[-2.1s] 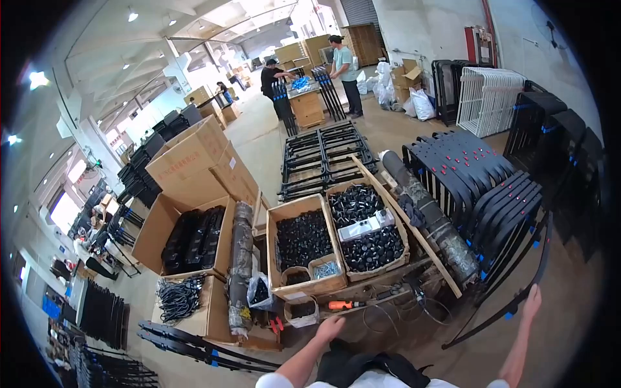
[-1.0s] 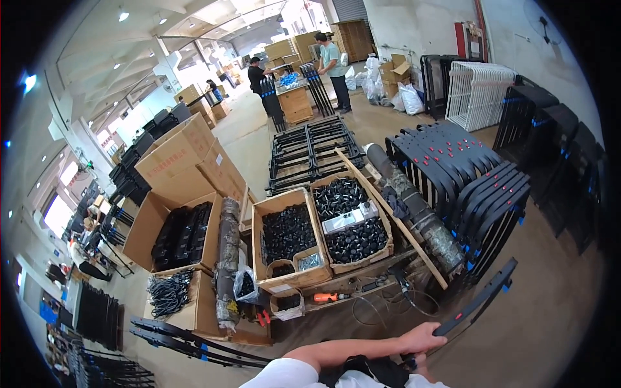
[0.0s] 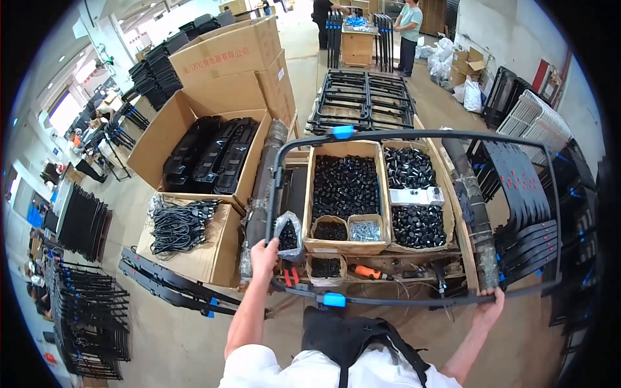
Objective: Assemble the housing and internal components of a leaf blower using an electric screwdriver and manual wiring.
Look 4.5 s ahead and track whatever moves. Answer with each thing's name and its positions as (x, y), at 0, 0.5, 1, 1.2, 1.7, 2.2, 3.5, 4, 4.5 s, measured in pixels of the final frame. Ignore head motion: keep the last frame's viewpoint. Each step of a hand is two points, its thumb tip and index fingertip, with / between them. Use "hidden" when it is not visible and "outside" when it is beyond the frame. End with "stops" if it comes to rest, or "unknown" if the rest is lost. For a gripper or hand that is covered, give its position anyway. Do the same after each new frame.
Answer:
black tubular frame with blue clips: (412, 215) (383, 223) (377, 231) (373, 236) (364, 234) (386, 229) stops
black pneumatic drill with air hose: (439, 275) (439, 275) (439, 275) (439, 275) (439, 275) (447, 279) (510, 273) (507, 275) (510, 272)
left hand: (277, 239)/(276, 248) (256, 239)/(255, 242) (242, 243)/(235, 241) (239, 243)/(231, 241) (247, 228)/(237, 220) (410, 238)/(410, 238) (515, 256)/(514, 261) (511, 261)/(508, 265) (520, 259)/(513, 265)
right hand: (500, 289)/(496, 290) (464, 266)/(460, 268) (434, 274)/(427, 275) (426, 277)/(419, 278) (430, 278)/(438, 273) (437, 284)/(439, 284) (504, 266)/(505, 270) (498, 276)/(496, 284) (503, 275)/(501, 281)

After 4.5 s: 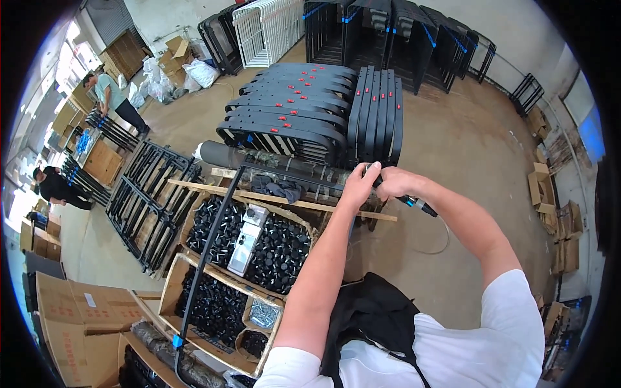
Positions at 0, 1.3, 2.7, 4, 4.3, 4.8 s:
black pneumatic drill with air hose: (384, 184) (235, 150) (222, 176) (189, 257) (193, 257) (188, 254)
left hand: (377, 164)/(378, 171) (220, 138)/(228, 140) (203, 166)/(212, 170) (169, 253)/(178, 251) (172, 252)/(181, 249) (165, 250)/(174, 248)
right hand: (382, 194)/(387, 197) (237, 153)/(242, 152) (222, 188)/(230, 184) (187, 268)/(198, 262) (192, 269)/(202, 265) (190, 266)/(197, 263)

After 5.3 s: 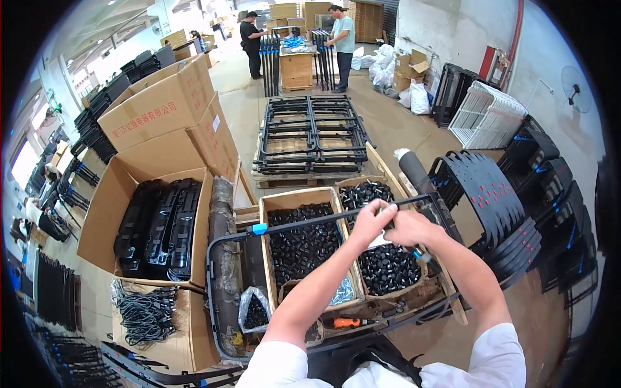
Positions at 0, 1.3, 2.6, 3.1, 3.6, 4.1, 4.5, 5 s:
black pneumatic drill with air hose: (392, 227) (402, 332) (387, 329) (285, 302) (266, 278) (267, 275) (266, 272) (266, 270)
left hand: (393, 208)/(391, 212) (404, 318)/(402, 317) (397, 328)/(388, 322) (281, 284)/(289, 293) (262, 263)/(264, 272) (265, 262)/(265, 271) (266, 259)/(260, 269) (265, 256)/(259, 266)
right hand: (390, 236)/(397, 234) (403, 342)/(407, 332) (389, 344)/(388, 325) (297, 318)/(292, 295) (275, 291)/(271, 268) (275, 288)/(273, 267) (274, 287)/(272, 259) (273, 284)/(269, 256)

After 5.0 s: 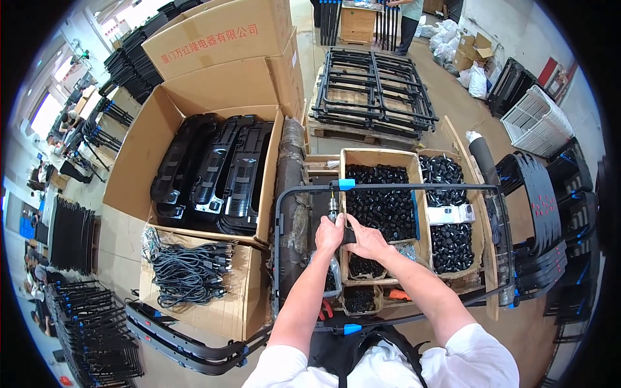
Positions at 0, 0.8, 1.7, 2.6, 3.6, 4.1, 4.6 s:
left hand: (342, 214)/(329, 223) (341, 218)/(327, 226) (352, 225)/(337, 232) (353, 223)/(337, 229) (351, 222)/(335, 226) (354, 220)/(336, 223) (354, 215)/(337, 219)
right hand: (348, 247)/(348, 216) (345, 253)/(344, 231) (356, 256)/(360, 231) (358, 254)/(361, 227) (359, 252)/(359, 221) (357, 251)/(362, 218) (357, 246)/(362, 212)

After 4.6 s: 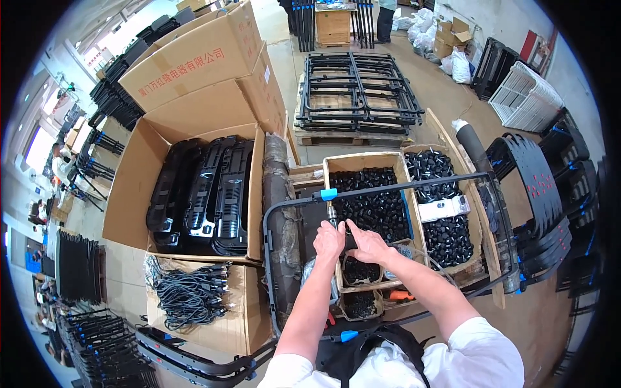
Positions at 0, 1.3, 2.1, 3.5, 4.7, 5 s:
black pneumatic drill with air hose: (340, 234) (339, 239) (353, 321) (339, 358) (337, 353) (336, 353)
left hand: (343, 223)/(327, 229) (345, 227)/(328, 232) (357, 310)/(353, 311) (341, 351)/(340, 352) (338, 342)/(332, 342) (339, 343)/(332, 343)
right hand: (349, 253)/(350, 220) (350, 258)/(346, 239) (369, 342)/(366, 322) (351, 375)/(350, 355) (350, 370)/(348, 352) (348, 371)/(349, 360)

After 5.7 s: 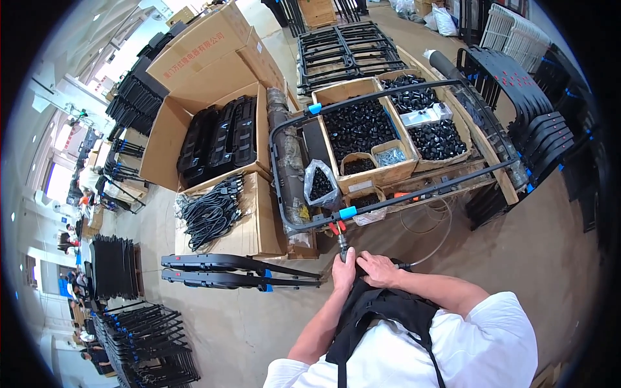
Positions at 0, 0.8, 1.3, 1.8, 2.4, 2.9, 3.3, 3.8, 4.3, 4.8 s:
black pneumatic drill with air hose: (349, 259) (360, 257) (360, 254) (360, 250) (362, 253) (365, 260) (392, 265) (464, 206) (467, 188) (478, 164)
right hand: (365, 278)/(362, 265) (374, 277)/(372, 252) (373, 274)/(371, 246) (374, 269)/(371, 240) (375, 270)/(372, 257) (380, 274)/(372, 260) (399, 281)/(399, 261) (463, 214)/(471, 204) (466, 190)/(473, 180) (477, 184)/(476, 187)

